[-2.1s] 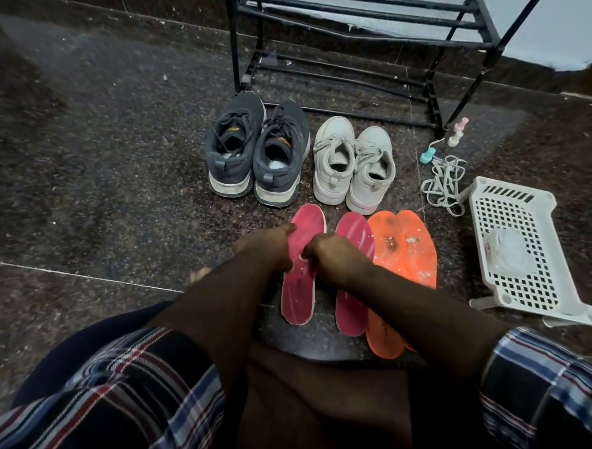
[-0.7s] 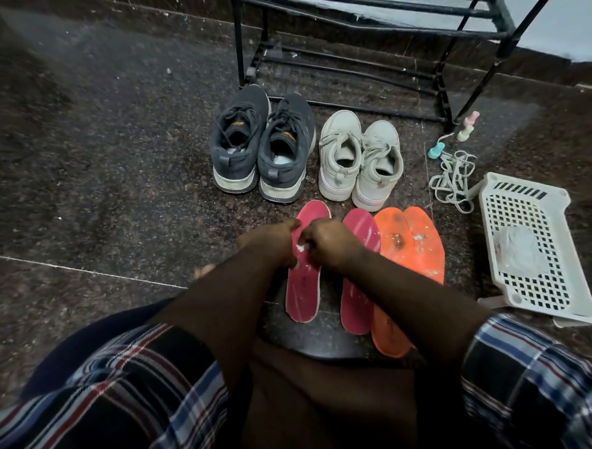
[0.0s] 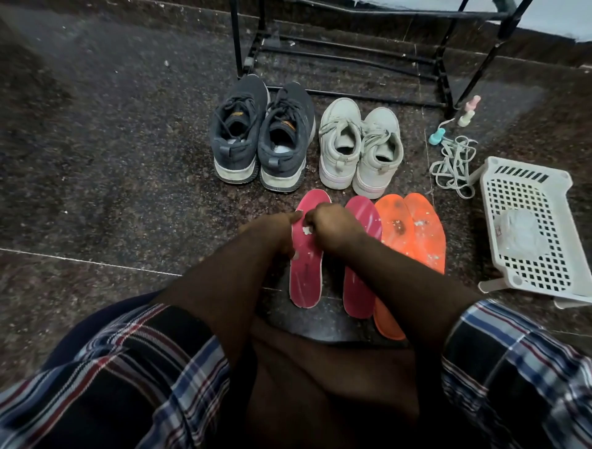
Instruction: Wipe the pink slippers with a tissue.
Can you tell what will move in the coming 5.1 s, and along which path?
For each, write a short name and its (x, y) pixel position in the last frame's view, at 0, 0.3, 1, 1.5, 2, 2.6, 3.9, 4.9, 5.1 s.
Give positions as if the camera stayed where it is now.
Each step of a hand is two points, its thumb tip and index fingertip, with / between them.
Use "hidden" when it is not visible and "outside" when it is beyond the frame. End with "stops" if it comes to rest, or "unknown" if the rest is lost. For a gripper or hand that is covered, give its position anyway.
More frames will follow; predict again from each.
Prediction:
pink insole with white edge: (308, 248) (307, 249) (307, 248) (310, 250) (326, 190) (331, 186) (334, 197) (326, 180) (331, 182)
small crumpled white tissue: (307, 230) (301, 251) (309, 251) (317, 243) (341, 176) (333, 175) (328, 182) (348, 168) (336, 173)
left hand: (294, 262)/(299, 210) (291, 263)/(300, 209) (297, 264)/(300, 207) (306, 241)/(300, 236) (320, 165)/(347, 177) (318, 159)/(339, 171) (324, 164)/(353, 177) (316, 152)/(342, 161) (322, 167)/(342, 172)
right hand: (316, 234)/(306, 224) (315, 251)/(304, 243) (323, 254)/(309, 249) (329, 243)/(320, 238) (348, 179)/(341, 160) (345, 180)/(333, 170) (342, 185)/(330, 183) (349, 178)/(347, 155) (344, 184)/(333, 173)

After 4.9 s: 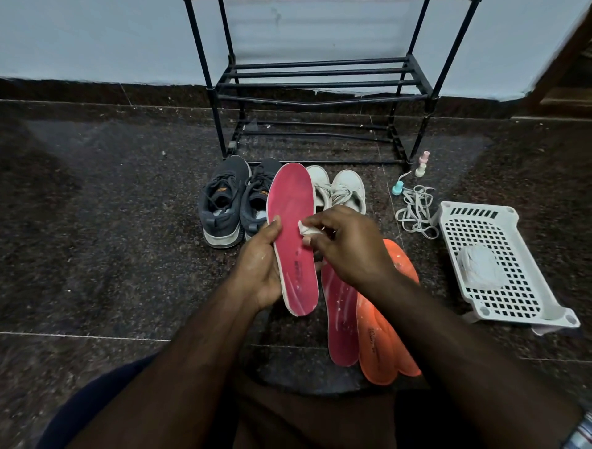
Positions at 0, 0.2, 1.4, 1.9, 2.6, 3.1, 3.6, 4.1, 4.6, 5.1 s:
pink insole with white edge: (293, 240) (298, 241) (302, 237) (296, 238) (312, 257) (310, 261) stops
small crumpled white tissue: (307, 230) (299, 233) (310, 234) (296, 256) (315, 215) (305, 233) (325, 215) (330, 211) (328, 212) (308, 235)
left hand: (281, 218)/(306, 223) (288, 230)/(307, 231) (290, 230)/(309, 226) (287, 228)/(302, 227) (310, 248)/(325, 222) (308, 255)/(326, 224) (309, 253)/(328, 224) (302, 252)/(318, 221) (304, 242)/(317, 220) (304, 243)/(318, 225)
right hand: (310, 237)/(305, 219) (307, 242)/(298, 234) (318, 234)/(313, 231) (303, 256)/(294, 253) (322, 217)/(319, 212) (313, 233)/(306, 230) (331, 217)/(326, 214) (334, 210)/(330, 195) (342, 213)/(323, 194) (313, 234)/(305, 226)

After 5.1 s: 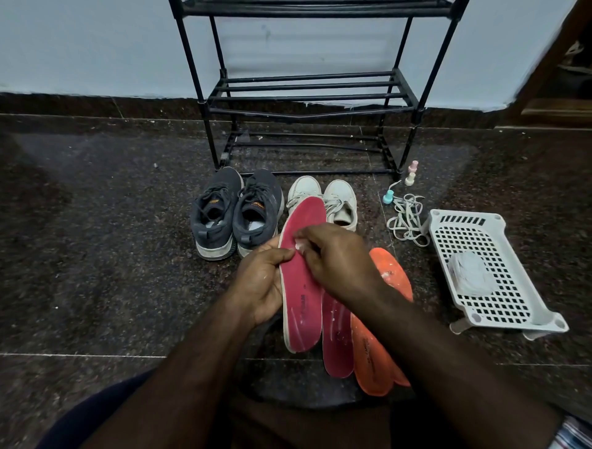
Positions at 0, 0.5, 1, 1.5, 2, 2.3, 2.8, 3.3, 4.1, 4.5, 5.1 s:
pink insole with white edge: (302, 273) (306, 274) (315, 282) (310, 281) (297, 263) (301, 242) (299, 239) (291, 232) (293, 228) (282, 229) (280, 226)
small crumpled white tissue: (300, 246) (302, 238) (315, 223) (288, 248) (303, 242) (305, 230) (305, 226) (276, 269) (276, 256) (273, 277) (290, 246)
left hand: (297, 254)/(310, 236) (301, 257)/(317, 234) (308, 263)/(326, 244) (307, 268)/(323, 246) (288, 246)/(303, 229) (291, 240)/(305, 234) (284, 234)/(307, 234) (273, 228)/(302, 239) (273, 226)/(301, 231) (267, 224)/(285, 223) (265, 222)/(286, 220)
right hand: (304, 246)/(297, 238) (310, 237)/(301, 230) (323, 217)/(318, 209) (301, 245)/(291, 241) (308, 235)/(309, 230) (310, 227)/(312, 217) (312, 221)/(311, 214) (283, 265)/(273, 260) (289, 258)/(278, 256) (286, 276)/(272, 272) (287, 250)/(284, 238)

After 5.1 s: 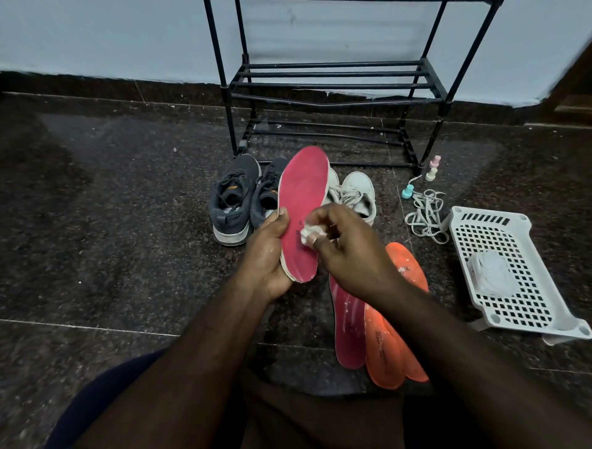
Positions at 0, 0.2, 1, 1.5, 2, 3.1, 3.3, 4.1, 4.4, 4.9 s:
pink insole with white edge: (301, 214) (300, 212) (286, 207) (281, 207) (292, 210) (310, 210) (313, 212) (318, 211) (314, 211) (303, 208)
small crumpled white tissue: (312, 234) (304, 235) (292, 270) (294, 257) (309, 229) (302, 238) (296, 258) (298, 259) (306, 243) (337, 222)
left hand: (286, 210)/(306, 209) (283, 207)/(308, 211) (266, 207)/(291, 210) (266, 209)/(285, 204) (271, 210)/(298, 212) (288, 219)/(328, 227) (289, 216)/(319, 223) (294, 217)/(322, 220) (289, 216)/(320, 221) (282, 210)/(305, 207)
right hand: (308, 238)/(306, 225) (307, 244)/(304, 232) (298, 271)/(287, 264) (303, 259)/(293, 252) (311, 232)/(309, 225) (311, 240)/(306, 240) (302, 259)/(300, 264) (305, 260)/(296, 258) (311, 247)/(305, 242) (337, 227)/(329, 201)

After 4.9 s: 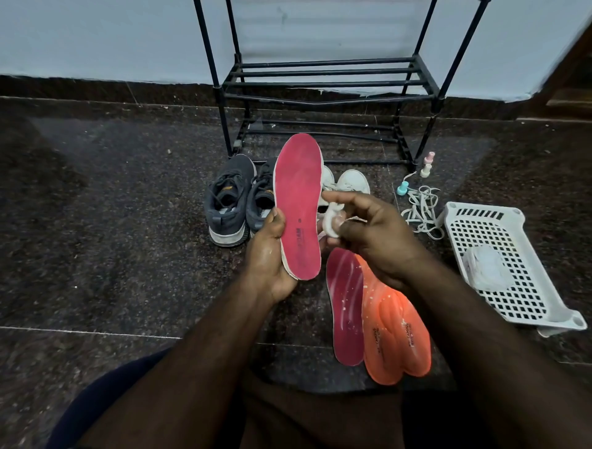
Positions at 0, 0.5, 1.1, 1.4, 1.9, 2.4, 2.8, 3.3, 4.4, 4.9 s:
pink insole with white edge: (298, 206) (310, 217) (319, 239) (319, 235) (315, 237) (322, 257) (323, 262) (317, 256) (313, 256) (308, 252)
small crumpled white tissue: (332, 220) (330, 209) (328, 213) (311, 221) (333, 206) (320, 221) (325, 224) (337, 204) (330, 213) (309, 243)
left hand: (277, 209)/(300, 206) (296, 217)/(317, 209) (304, 217)/(337, 223) (302, 219)/(336, 226) (300, 217)/(332, 221) (322, 250)/(337, 223) (320, 257)/(336, 230) (317, 248)/(330, 222) (309, 216)/(326, 216) (291, 210)/(322, 222)
right hand: (332, 225)/(323, 200) (334, 208)/(332, 197) (336, 211)/(333, 208) (322, 222)/(319, 220) (338, 205)/(337, 197) (323, 221)/(322, 214) (330, 222)/(325, 218) (341, 199)/(343, 197) (336, 214)/(332, 202) (319, 246)/(308, 239)

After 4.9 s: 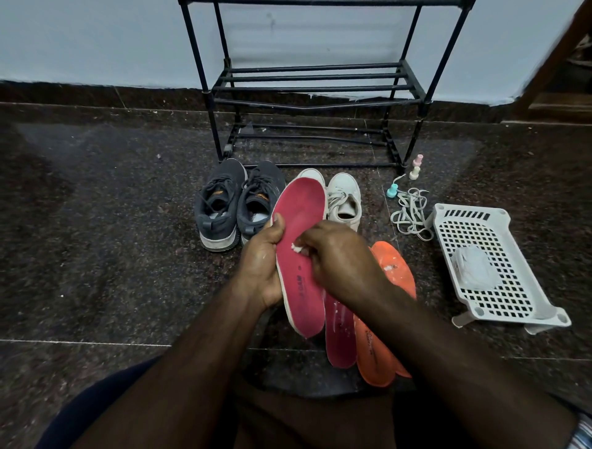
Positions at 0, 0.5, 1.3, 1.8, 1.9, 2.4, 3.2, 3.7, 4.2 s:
pink insole with white edge: (299, 256) (285, 247) (290, 223) (293, 223) (295, 222) (291, 218) (262, 205) (280, 216) (279, 223)
small crumpled white tissue: (299, 247) (284, 266) (319, 218) (288, 246) (293, 243) (292, 244) (283, 256) (293, 237) (298, 245)
left hand: (281, 214)/(312, 226) (265, 207)/(297, 222) (286, 216)/(304, 217) (285, 217)/(314, 228) (286, 219)/(317, 229) (280, 215)/(309, 223) (255, 208)/(282, 201) (269, 213)/(297, 216) (277, 219)/(288, 208)
right hand: (310, 250)/(298, 244) (286, 265)/(278, 259) (324, 218)/(323, 212) (303, 257)/(287, 254) (304, 246)/(290, 246) (304, 253)/(289, 247) (290, 263)/(280, 256) (302, 242)/(292, 235) (302, 245)/(294, 236)

